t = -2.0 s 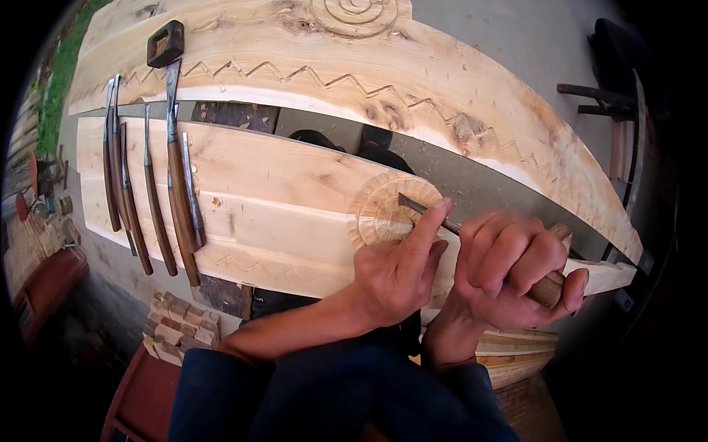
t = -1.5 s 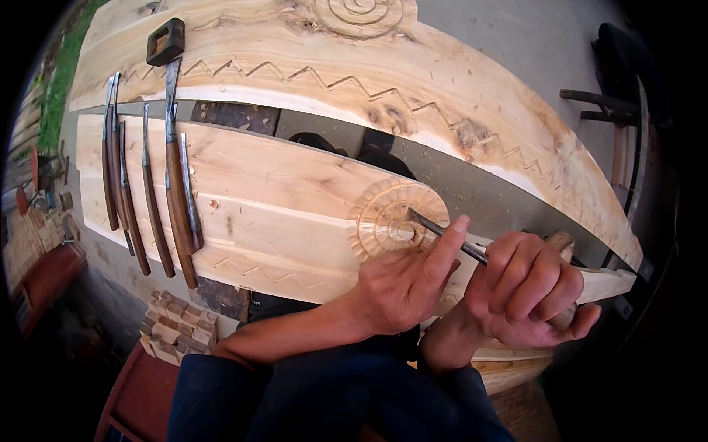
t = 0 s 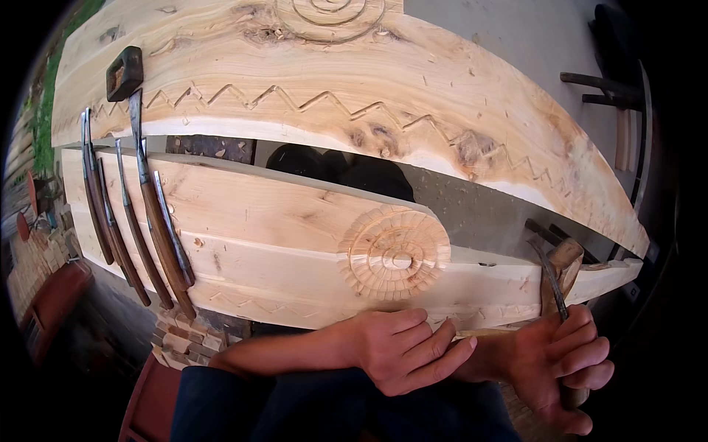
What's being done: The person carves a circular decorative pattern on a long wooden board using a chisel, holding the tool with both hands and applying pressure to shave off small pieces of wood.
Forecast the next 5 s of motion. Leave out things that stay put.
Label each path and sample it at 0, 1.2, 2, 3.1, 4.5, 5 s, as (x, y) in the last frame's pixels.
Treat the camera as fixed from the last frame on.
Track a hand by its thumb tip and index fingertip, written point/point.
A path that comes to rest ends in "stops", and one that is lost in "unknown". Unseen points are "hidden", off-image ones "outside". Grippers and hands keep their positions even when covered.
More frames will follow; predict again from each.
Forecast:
wooden-handled chisel with flared blade: (562, 309) (435, 335) (441, 317) (411, 330) (415, 339) (435, 358)
left hand: (447, 347)/(466, 334) (417, 308)/(428, 287) (427, 295)/(431, 266) (404, 302)/(416, 282) (419, 311)/(422, 291) (426, 339)/(434, 325)
right hand: (577, 430)/(564, 382) outside/(529, 405) outside/(495, 398) outside/(434, 422) outside/(418, 437) outside/(473, 430)

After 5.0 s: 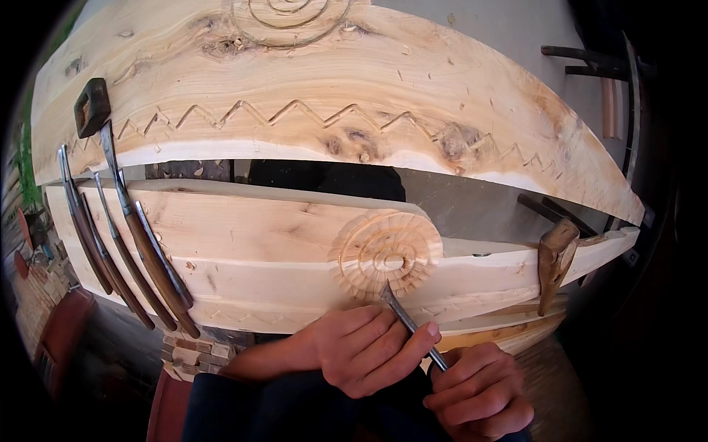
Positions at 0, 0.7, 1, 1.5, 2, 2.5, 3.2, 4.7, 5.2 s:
wooden-handled chisel with flared blade: (436, 357) (400, 377) (367, 390) (49, 228) (47, 109) hidden (520, 262) (363, 384) (351, 360)
left hand: (426, 336)/(432, 324) (370, 332)/(381, 333) (328, 349)/(329, 365) (337, 337)/(334, 340) (318, 329)/(313, 328) (291, 326)/(286, 328) (366, 297)/(355, 276) (352, 324)/(356, 330) (348, 305)/(360, 298)
right hand: outside/(477, 424) outside/(422, 395) (380, 438)/(380, 389) unknown

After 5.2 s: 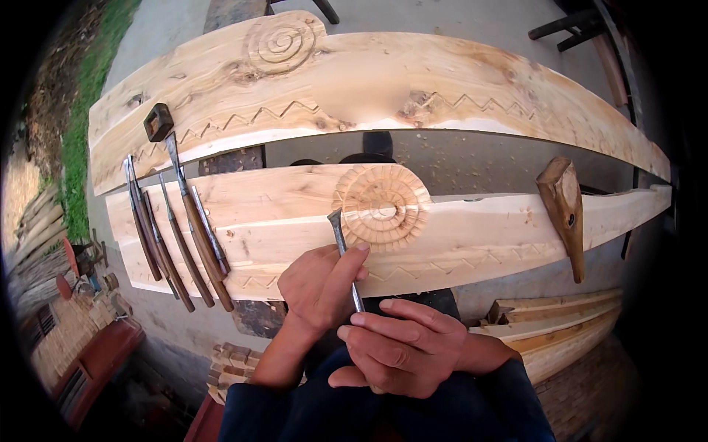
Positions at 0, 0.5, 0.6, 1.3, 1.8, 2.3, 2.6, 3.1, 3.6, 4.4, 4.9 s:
wooden-handled chisel with flared blade: (357, 304) (347, 313) (360, 317) (425, 306) (410, 286) (406, 282) (405, 280) (405, 283) (431, 300) (397, 293) (395, 289)
left hand: (358, 261)/(360, 241) (358, 284)/(352, 263) (368, 288)/(361, 267) (435, 293)/(441, 266) (428, 278)/(421, 254) (425, 274)/(418, 253) (424, 274)/(418, 254) (426, 271)/(420, 252) (435, 288)/(436, 265) (416, 277)/(412, 259) (415, 275)/(411, 258)
right hand: (333, 374)/(356, 346) (315, 397)/(350, 373) (330, 413)/(364, 381) (365, 430)/(402, 355) (323, 410)/(375, 349) (322, 401)/(367, 343) (321, 399)/(364, 341) (326, 384)/(369, 341) (341, 391)/(395, 358) (313, 392)/(368, 355) (309, 390)/(357, 348)

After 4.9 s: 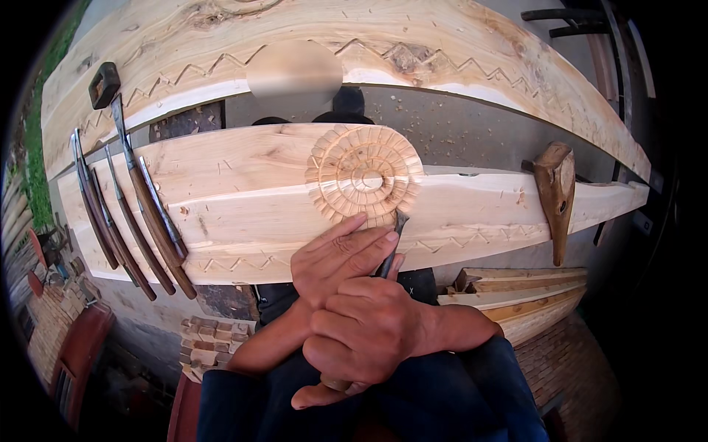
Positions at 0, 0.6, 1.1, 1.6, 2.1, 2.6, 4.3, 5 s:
wooden-handled chisel with flared blade: (381, 275) (377, 269) (379, 276) (378, 271) (378, 271) (378, 270) (490, 241) (478, 222)
right hand: (293, 398)/(341, 344) (279, 398)/(330, 339) (281, 403)/(327, 343) (277, 397)/(331, 340) (278, 399)/(328, 340) (276, 398)/(330, 340) (629, 265)/(557, 269) (622, 230)/(548, 242)

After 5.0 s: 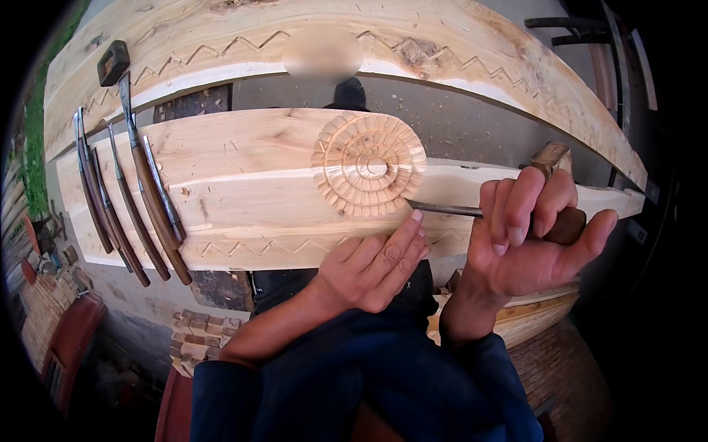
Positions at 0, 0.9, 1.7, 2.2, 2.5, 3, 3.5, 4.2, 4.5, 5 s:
wooden-handled chisel with flared blade: (478, 212) (456, 186) (471, 215) (473, 203) (469, 198) (437, 180) (439, 274) (371, 259) (371, 254) (365, 249)
left hand: (413, 242)/(418, 228) (410, 241)/(415, 227) (405, 255)/(420, 239) (411, 232)/(420, 202) (411, 231)/(419, 202) (406, 237)/(413, 208) (415, 259)/(422, 234) (389, 282)/(381, 229) (369, 294)/(380, 223) (372, 293)/(375, 224)
right hand: (618, 221)/(546, 231) (599, 97)/(521, 160) (632, 198)/(546, 226) (624, 183)/(544, 211) (618, 169)/(537, 200) (564, 83)/(478, 178) (436, 426)/(434, 341) (250, 352)/(306, 322) (244, 347)/(300, 317) (230, 347)/(305, 314)

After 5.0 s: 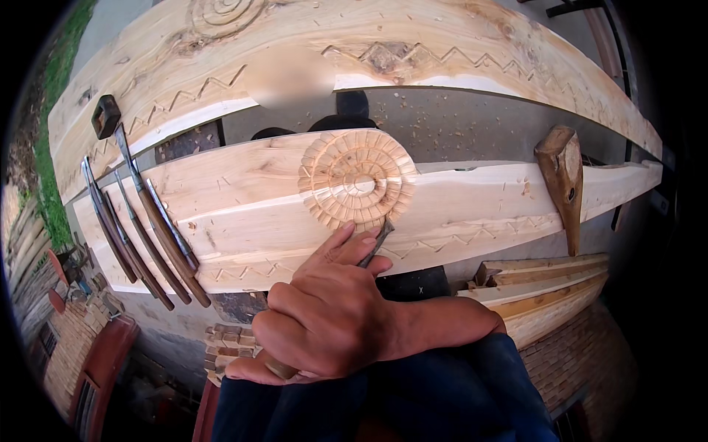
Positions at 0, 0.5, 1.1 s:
left hand: (364, 312)/(371, 240) (373, 311)/(371, 245) (387, 291)/(371, 232)
right hand: (236, 365)/(302, 334) (236, 366)/(286, 330) (238, 360)/(267, 315)

